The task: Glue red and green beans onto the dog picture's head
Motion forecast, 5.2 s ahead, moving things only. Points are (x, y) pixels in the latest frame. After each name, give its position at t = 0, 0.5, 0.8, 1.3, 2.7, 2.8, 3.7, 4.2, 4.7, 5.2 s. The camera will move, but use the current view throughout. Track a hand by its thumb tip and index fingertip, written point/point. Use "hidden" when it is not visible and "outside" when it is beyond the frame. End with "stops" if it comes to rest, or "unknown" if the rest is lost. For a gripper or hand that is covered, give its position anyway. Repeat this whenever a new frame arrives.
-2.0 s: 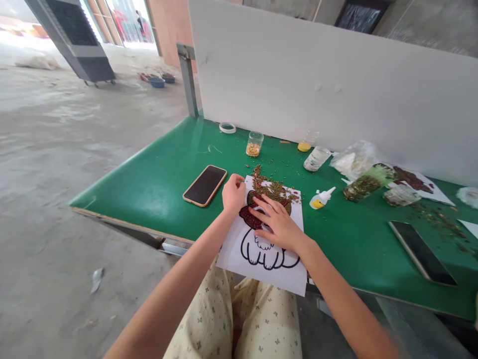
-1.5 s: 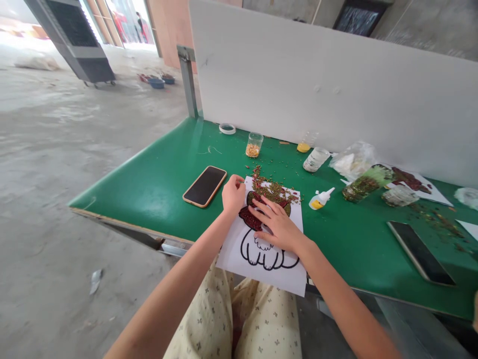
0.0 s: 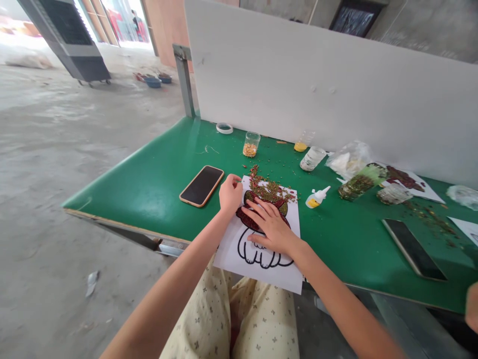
left hand: (239, 185)/(241, 182) (239, 184)/(242, 182) (239, 185)/(241, 182) (235, 175)/(237, 177) (239, 162)/(241, 162) (243, 163)/(247, 163) (246, 164)/(250, 163) (253, 166)/(257, 165) stops
right hand: (246, 238)/(241, 211) (245, 237)/(241, 210) (260, 216)/(267, 186) (274, 200)/(275, 204) (274, 178)/(271, 178) (269, 180)/(266, 180) (264, 180)/(262, 182) (250, 205)/(251, 207) (247, 207)/(249, 209) (252, 208)/(249, 211)

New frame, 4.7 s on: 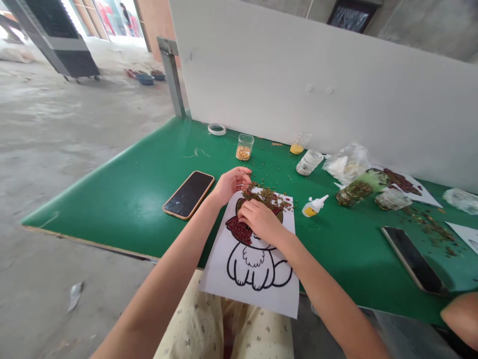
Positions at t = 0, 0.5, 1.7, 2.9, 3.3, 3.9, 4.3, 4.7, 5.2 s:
left hand: (245, 174)/(249, 173) (244, 175)/(248, 172) (243, 173)/(248, 172) (215, 166)/(217, 160) (217, 165)/(219, 160) stops
right hand: (238, 219)/(241, 221) (244, 221)/(241, 224) (246, 221)/(239, 222) (284, 195)/(274, 183) (283, 186)/(276, 184) (298, 178)/(290, 180) (301, 176)/(293, 185) (322, 174)/(311, 189) (265, 194)/(258, 189)

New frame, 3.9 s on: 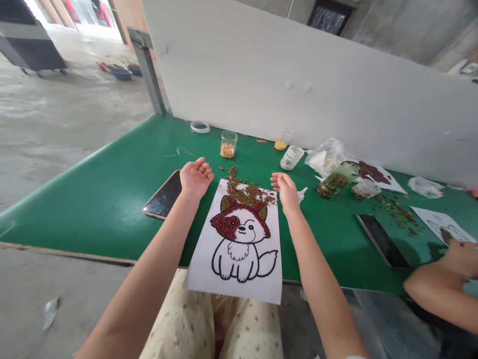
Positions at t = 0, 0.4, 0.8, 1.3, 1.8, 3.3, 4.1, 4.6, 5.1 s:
right hand: (279, 173)/(272, 176) (282, 172)/(275, 181) (299, 168)/(290, 183) (248, 191)/(242, 185) (250, 188)/(246, 187) (233, 210)/(228, 212) (229, 211)/(228, 215) (234, 212)/(230, 216) (233, 213)/(229, 217)

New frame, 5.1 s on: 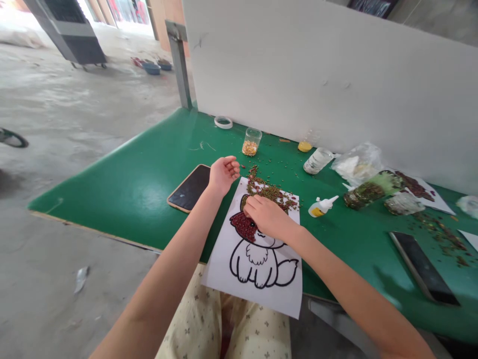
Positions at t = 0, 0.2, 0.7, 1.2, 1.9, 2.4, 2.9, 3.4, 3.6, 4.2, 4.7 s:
right hand: (254, 213)/(249, 216) (253, 212)/(249, 216) (254, 223)/(245, 217) (255, 223)/(245, 217) (254, 223)/(244, 216) (270, 184)/(267, 186) (259, 179)/(257, 181) (260, 178)/(259, 181) (260, 177)/(258, 178) (252, 211)/(250, 215) (250, 213)/(250, 216)

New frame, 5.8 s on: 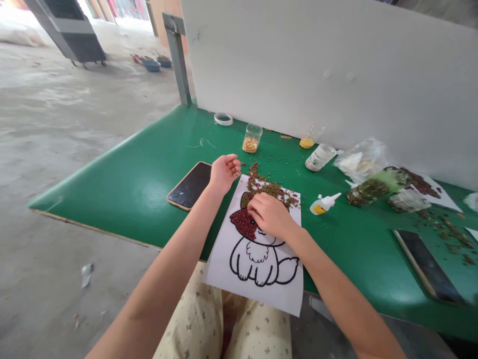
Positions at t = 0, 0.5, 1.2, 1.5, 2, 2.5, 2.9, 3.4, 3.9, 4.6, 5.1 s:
left hand: (233, 158)/(235, 156) (232, 158)/(235, 156) (233, 157)/(235, 156) (233, 157)/(235, 156) (233, 158)/(235, 157) (238, 161)/(240, 161) (243, 167)/(245, 165) (239, 172)/(243, 171) (230, 177)/(235, 176) stops
right hand: (250, 210)/(250, 214) (252, 211)/(249, 216) (256, 215)/(253, 218) (255, 215)/(252, 218) (256, 213)/(252, 217) (268, 198)/(269, 201) (274, 191)/(275, 194) (271, 196)/(275, 201) (238, 245)/(236, 217) (253, 232)/(249, 206) (244, 240)/(239, 218)

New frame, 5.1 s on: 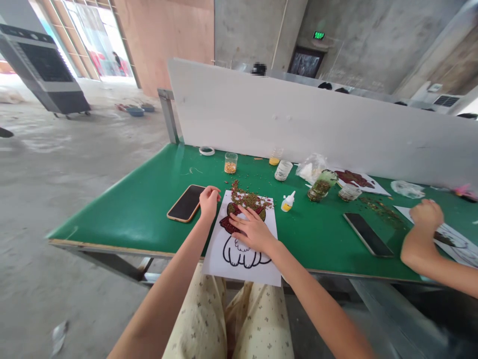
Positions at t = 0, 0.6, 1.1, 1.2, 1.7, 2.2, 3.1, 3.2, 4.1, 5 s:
small white glue bottle with yellow label: (288, 202) (288, 202) (288, 202) (288, 202) (288, 202) (289, 201) (290, 201) (290, 201) (291, 200) (273, 195)
left hand: (217, 193)/(220, 192) (217, 193)/(220, 192) (216, 193)/(219, 192) (213, 192)/(215, 190) (213, 191)/(216, 190) (219, 194)/(220, 191) (233, 217)/(227, 197) (233, 217)/(226, 196) (218, 199)/(218, 192) (220, 196)/(218, 208)
right hand: (232, 235)/(227, 221) (232, 241)/(223, 227) (279, 206)/(276, 206) (285, 210)/(286, 215) (286, 206)/(297, 199) (282, 202)/(285, 200) (284, 203)/(287, 202) (284, 203)/(287, 202) (285, 204)/(288, 202) (273, 196)/(276, 196)

